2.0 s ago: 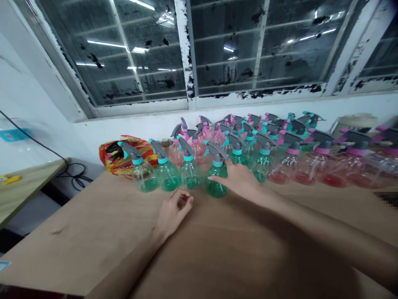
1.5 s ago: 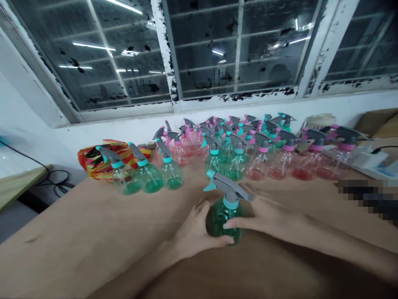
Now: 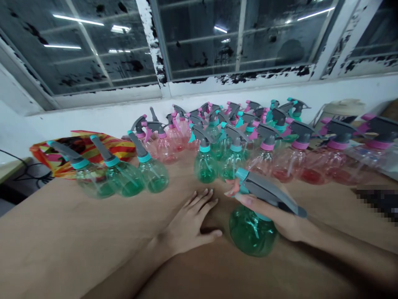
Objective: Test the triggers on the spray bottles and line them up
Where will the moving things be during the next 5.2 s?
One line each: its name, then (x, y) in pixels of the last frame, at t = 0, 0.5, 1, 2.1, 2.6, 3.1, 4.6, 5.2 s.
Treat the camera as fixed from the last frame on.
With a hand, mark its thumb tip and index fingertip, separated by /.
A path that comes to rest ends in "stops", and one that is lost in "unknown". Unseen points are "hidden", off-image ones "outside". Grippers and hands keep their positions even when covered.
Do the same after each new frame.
right hand: (240, 200)/(234, 198) (238, 196)/(227, 185) (237, 198)/(225, 184) (237, 199)/(229, 184) (237, 200)/(228, 184) (236, 198)/(240, 202) (240, 197)/(237, 201) (240, 201)/(229, 182)

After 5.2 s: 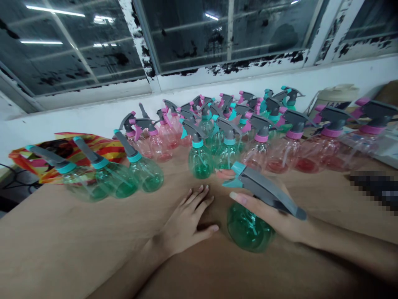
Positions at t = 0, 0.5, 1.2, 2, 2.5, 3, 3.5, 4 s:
green spray bottle with grey and teal trigger: (252, 215) (252, 214) (254, 216) (200, 182) (175, 166) (176, 164) (172, 165) (171, 162)
right hand: (232, 197)/(221, 178) (232, 202)/(222, 186) (231, 198)/(231, 195) unknown

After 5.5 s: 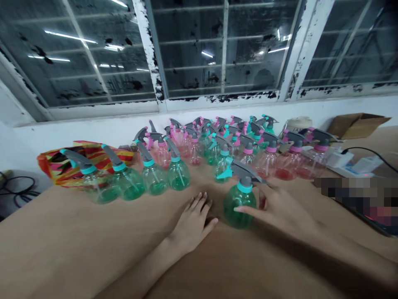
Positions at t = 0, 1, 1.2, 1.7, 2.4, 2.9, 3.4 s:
green spray bottle with grey and teal trigger: (241, 200) (238, 187) (238, 184) (242, 185) stops

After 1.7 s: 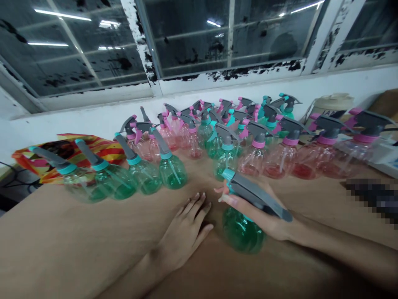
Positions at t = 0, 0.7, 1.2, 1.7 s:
right hand: (223, 200)/(222, 199) (224, 201)/(212, 183) (221, 204)/(220, 197) (224, 206)/(217, 184)

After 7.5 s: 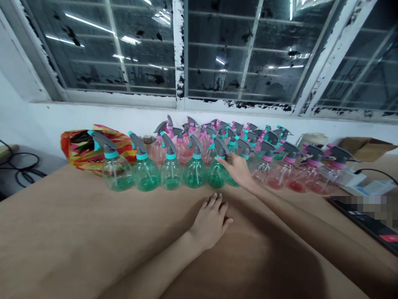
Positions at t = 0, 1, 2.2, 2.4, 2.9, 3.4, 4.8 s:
green spray bottle with grey and teal trigger: (243, 160) (243, 160) (285, 204) (287, 203) (286, 201) (280, 190) (283, 188)
right hand: (217, 157)/(220, 157) (247, 162)/(251, 155) (292, 210)/(288, 183) (290, 197)/(274, 168) (268, 187)/(259, 174) (267, 174)/(259, 175) (270, 177)/(262, 178)

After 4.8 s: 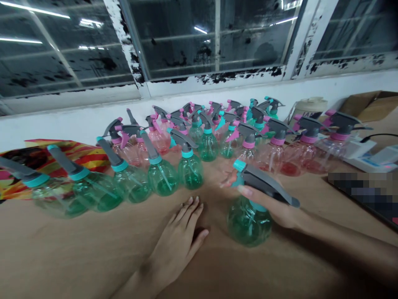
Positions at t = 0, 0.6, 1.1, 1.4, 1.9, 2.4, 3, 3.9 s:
green spray bottle with grey and teal trigger: (251, 212) (251, 221) (251, 222) (251, 223) (252, 228) stops
right hand: (237, 190)/(229, 189) (236, 203)/(226, 192) unknown

